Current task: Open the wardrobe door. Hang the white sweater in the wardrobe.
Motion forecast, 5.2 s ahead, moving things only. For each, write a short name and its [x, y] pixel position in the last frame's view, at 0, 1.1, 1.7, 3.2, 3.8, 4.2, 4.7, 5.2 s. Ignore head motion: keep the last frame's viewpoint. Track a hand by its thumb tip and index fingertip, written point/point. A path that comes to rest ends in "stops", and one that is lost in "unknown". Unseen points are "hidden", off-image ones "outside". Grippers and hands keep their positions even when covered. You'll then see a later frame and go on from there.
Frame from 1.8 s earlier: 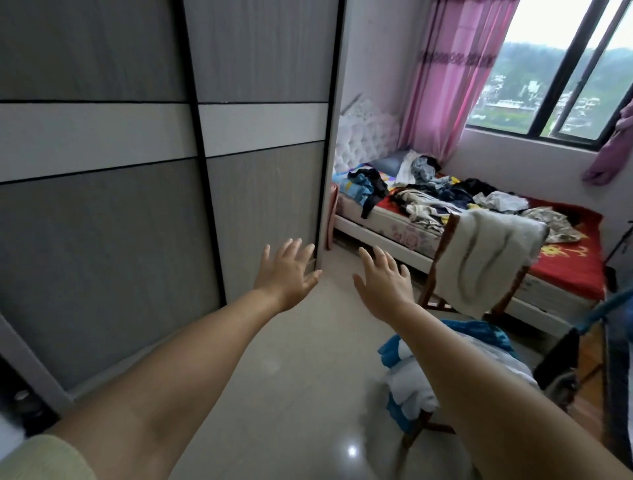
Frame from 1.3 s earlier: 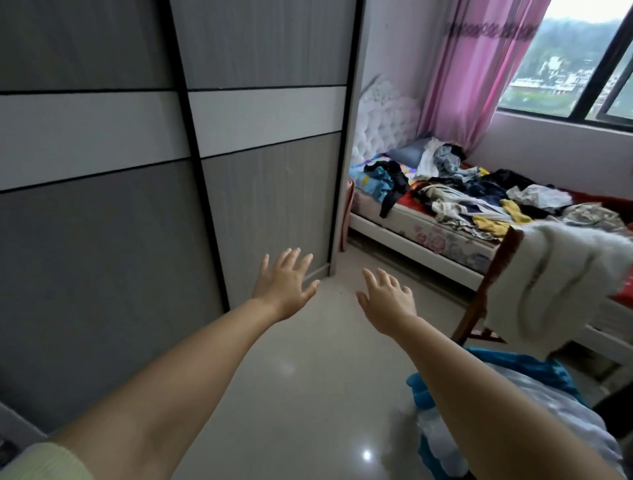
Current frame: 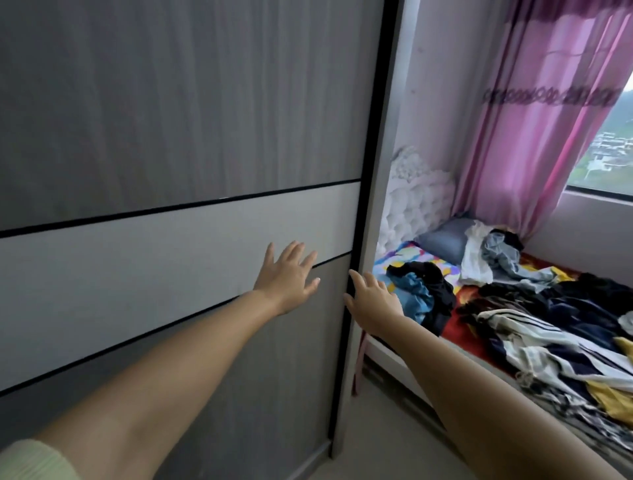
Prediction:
grey sliding wardrobe door: [198, 252] [248, 212] [130, 243] outside outside outside hidden hidden
left hand: [318, 276]/[314, 247] [329, 218]/[343, 196] [253, 242]/[268, 214] outside outside [111, 248]/[110, 222] [382, 321]/[373, 310] outside
right hand: [345, 292]/[352, 267] [342, 226]/[353, 220] [276, 246]/[292, 236] outside outside [159, 266]/[173, 249] [411, 343]/[426, 329] outside

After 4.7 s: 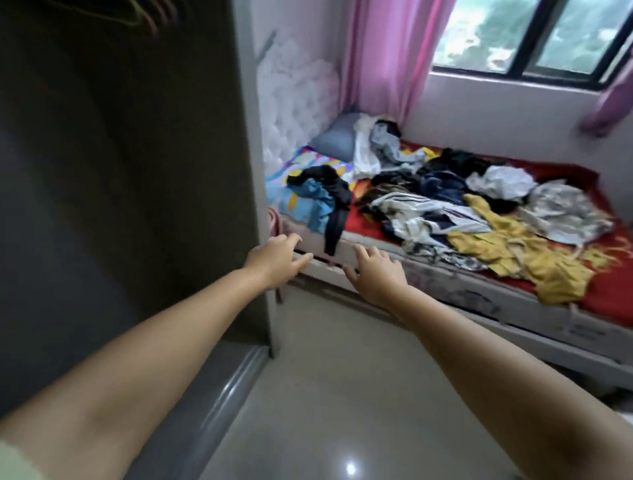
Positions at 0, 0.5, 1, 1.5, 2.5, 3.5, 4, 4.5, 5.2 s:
fluffy white sweater: hidden outside outside outside [501, 308] [356, 237] [380, 260] [349, 273] [251, 233]
left hand: [310, 250]/[299, 239] [555, 310]/[545, 291] outside outside [513, 235]/[511, 236] [320, 154]/[327, 155] [349, 170]/[352, 178] [331, 155]/[336, 157] [186, 187]/[190, 185]
right hand: [343, 263]/[355, 245] [577, 313]/[597, 300] outside outside [536, 285]/[533, 272] [398, 186]/[393, 187] [344, 188]/[371, 191] [340, 207]/[348, 212] [241, 142]/[232, 150]

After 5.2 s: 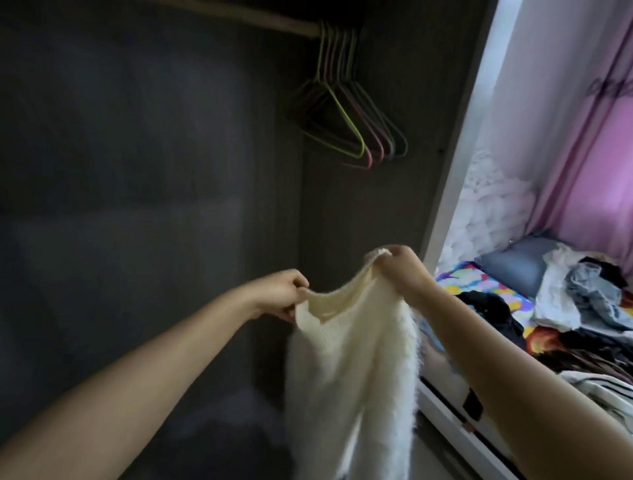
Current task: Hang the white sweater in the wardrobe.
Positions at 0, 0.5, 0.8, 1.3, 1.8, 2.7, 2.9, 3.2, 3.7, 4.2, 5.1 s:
fluffy white sweater: [353, 376] [302, 314] [245, 304] [237, 289] [253, 329] [187, 335] [185, 330] [224, 335] [260, 343] [225, 321] outside
lime green hanger: [331, 119] [331, 119] [320, 113] [322, 104] [273, 201] [212, 186] [187, 224] [212, 252] [253, 271] [219, 232] outside
left hand: [307, 294]/[311, 291] [248, 239]/[255, 234] [250, 206]/[258, 205] [217, 200]/[224, 199] [213, 241]/[223, 236] [186, 227]/[189, 225] [149, 207]/[152, 207] [133, 238]/[137, 236] [155, 261]/[154, 254] [190, 239]/[183, 234] outside
right hand: [378, 263]/[365, 269] [325, 242]/[318, 243] [328, 103]/[324, 97] [337, 87]/[333, 77] [297, 164]/[286, 171] [233, 185]/[216, 208] [212, 222]/[204, 251] [224, 237]/[235, 264] [242, 270]/[259, 287] [196, 224]/[198, 217] outside

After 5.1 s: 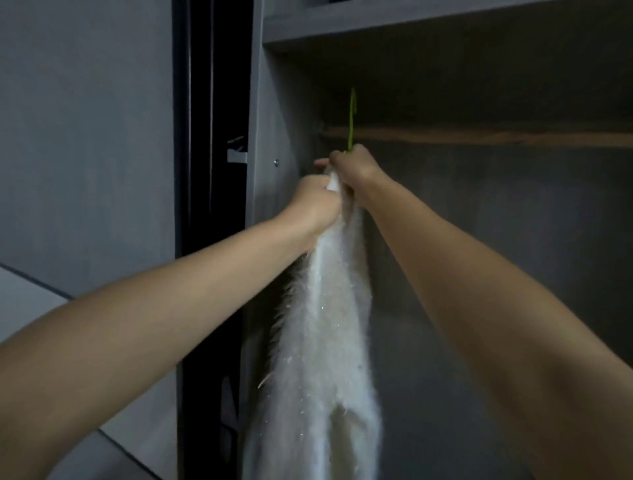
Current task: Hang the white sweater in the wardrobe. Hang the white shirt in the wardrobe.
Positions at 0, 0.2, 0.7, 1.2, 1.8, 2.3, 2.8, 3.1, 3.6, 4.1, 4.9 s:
fluffy white sweater: [321, 346] [314, 322] [291, 327] [276, 305] stops
lime green hanger: [350, 148] [335, 140] [318, 178] [303, 176] hidden hidden hidden hidden hidden hidden hidden
left hand: [331, 207]/[349, 204] [316, 190]/[323, 189] [296, 218]/[296, 189] [437, 333]/[436, 297] unknown
right hand: [334, 160]/[328, 164] [321, 156]/[322, 161] [320, 187]/[315, 191] [471, 338]/[489, 310] unknown

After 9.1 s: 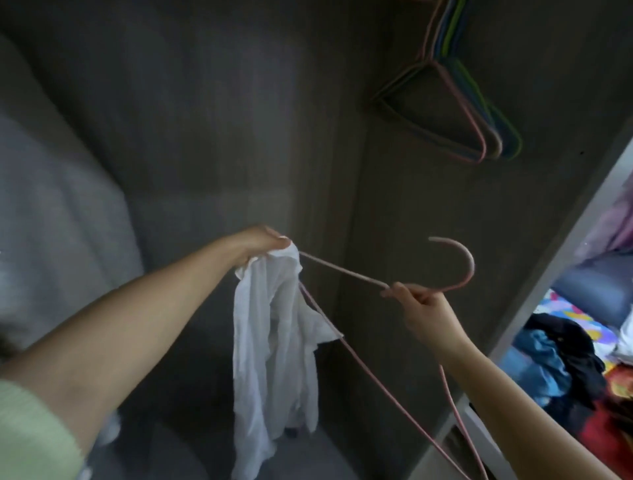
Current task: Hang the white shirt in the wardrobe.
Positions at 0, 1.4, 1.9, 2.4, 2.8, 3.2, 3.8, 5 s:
sheer white shirt: [275, 346] [399, 467] [393, 395] [392, 390] [367, 396] [367, 406] [384, 382] [165, 209]
pink hanger: [396, 336] [478, 451] [441, 393] [451, 368] [401, 342] [404, 323] [392, 315] outside
left hand: [290, 241]/[289, 246] [437, 353]/[433, 364] [410, 310]/[420, 311] [381, 294]/[384, 298] [326, 284]/[335, 281] [331, 267]/[356, 248] [314, 270]/[319, 262] [109, 106]/[89, 87]
right hand: [395, 281]/[383, 292] [452, 377]/[436, 397] [462, 374]/[442, 340] [441, 372]/[442, 381] [491, 343]/[490, 355] [481, 349]/[473, 353] [449, 314]/[463, 335] [138, 49]/[108, 50]

